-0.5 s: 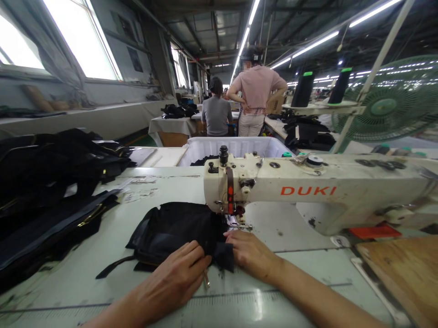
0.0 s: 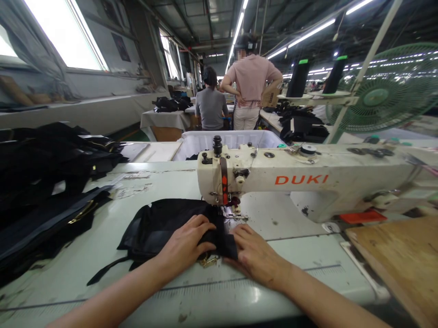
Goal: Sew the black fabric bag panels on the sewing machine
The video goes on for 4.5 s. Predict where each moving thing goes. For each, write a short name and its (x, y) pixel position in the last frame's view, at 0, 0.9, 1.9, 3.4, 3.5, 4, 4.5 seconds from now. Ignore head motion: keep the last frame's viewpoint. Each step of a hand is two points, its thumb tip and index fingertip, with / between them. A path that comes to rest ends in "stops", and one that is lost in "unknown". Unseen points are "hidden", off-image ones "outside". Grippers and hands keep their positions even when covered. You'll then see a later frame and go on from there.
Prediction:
black fabric bag panel with strap: (172, 232) (172, 230) (166, 233) (165, 230) (166, 230) (164, 224) (172, 215)
left hand: (212, 243)/(217, 230) (217, 241)/(224, 240) (214, 248)/(224, 250) (207, 244)/(227, 239) (207, 244)/(226, 242) (209, 234)/(225, 232) (211, 223)/(225, 221)
right hand: (223, 258)/(224, 256) (228, 254)/(222, 252) (221, 234)/(222, 238) (240, 238)/(220, 227) (240, 237)/(221, 228) (240, 228)/(220, 219) (239, 227)/(223, 219)

